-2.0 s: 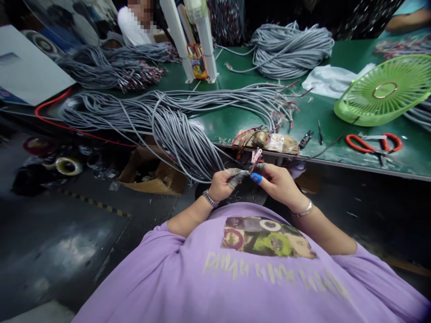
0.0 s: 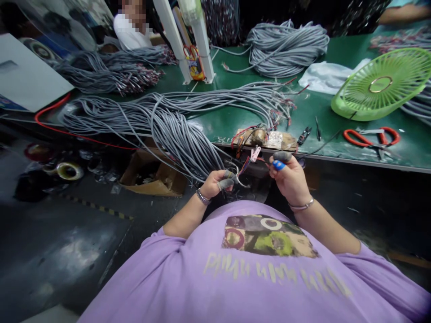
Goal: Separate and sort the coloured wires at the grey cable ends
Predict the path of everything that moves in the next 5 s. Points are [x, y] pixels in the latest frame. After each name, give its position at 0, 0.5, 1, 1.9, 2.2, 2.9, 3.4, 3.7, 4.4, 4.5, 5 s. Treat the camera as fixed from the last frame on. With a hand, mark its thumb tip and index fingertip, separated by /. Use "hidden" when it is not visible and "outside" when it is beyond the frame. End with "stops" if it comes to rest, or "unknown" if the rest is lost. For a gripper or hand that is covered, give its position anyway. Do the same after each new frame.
grey cable with coloured wire ends: [234, 179] [238, 174] [237, 175] [236, 176] [231, 167] [235, 167] [243, 182] [243, 184] [243, 160] [245, 161] [247, 166]
left hand: [235, 182]/[235, 184] [238, 177]/[238, 176] [236, 179]/[237, 177] [240, 179]/[239, 179] [234, 170]/[232, 176] [234, 170]/[236, 164] [240, 183]/[246, 180] [241, 187]/[244, 186] [243, 164]/[245, 158] [244, 165]/[247, 160] [248, 169]/[249, 169]
right hand: [273, 161]/[275, 157] [261, 181]/[257, 177] [248, 177]/[242, 173] [253, 175]/[242, 176] [258, 191]/[248, 192] [237, 196]/[244, 200] [263, 165]/[266, 179] [248, 184]/[256, 188] [261, 143]/[255, 155] stops

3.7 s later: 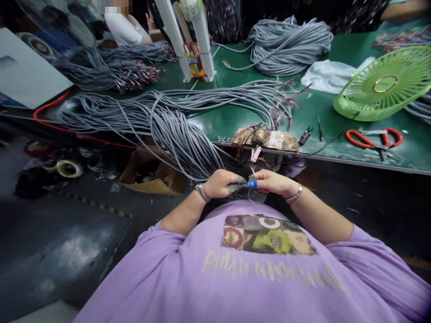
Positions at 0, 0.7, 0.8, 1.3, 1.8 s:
grey cable with coloured wire ends: [242, 185] [243, 160] [245, 161] [247, 166] [241, 186]
left hand: [241, 188]/[244, 186] [243, 164]/[245, 158] [244, 165]/[247, 160] [247, 169]/[249, 169] [240, 190]/[244, 187]
right hand: [248, 185]/[256, 188] [262, 143]/[255, 156] [260, 143]/[254, 156] [260, 141]/[255, 155] [267, 147]/[259, 161]

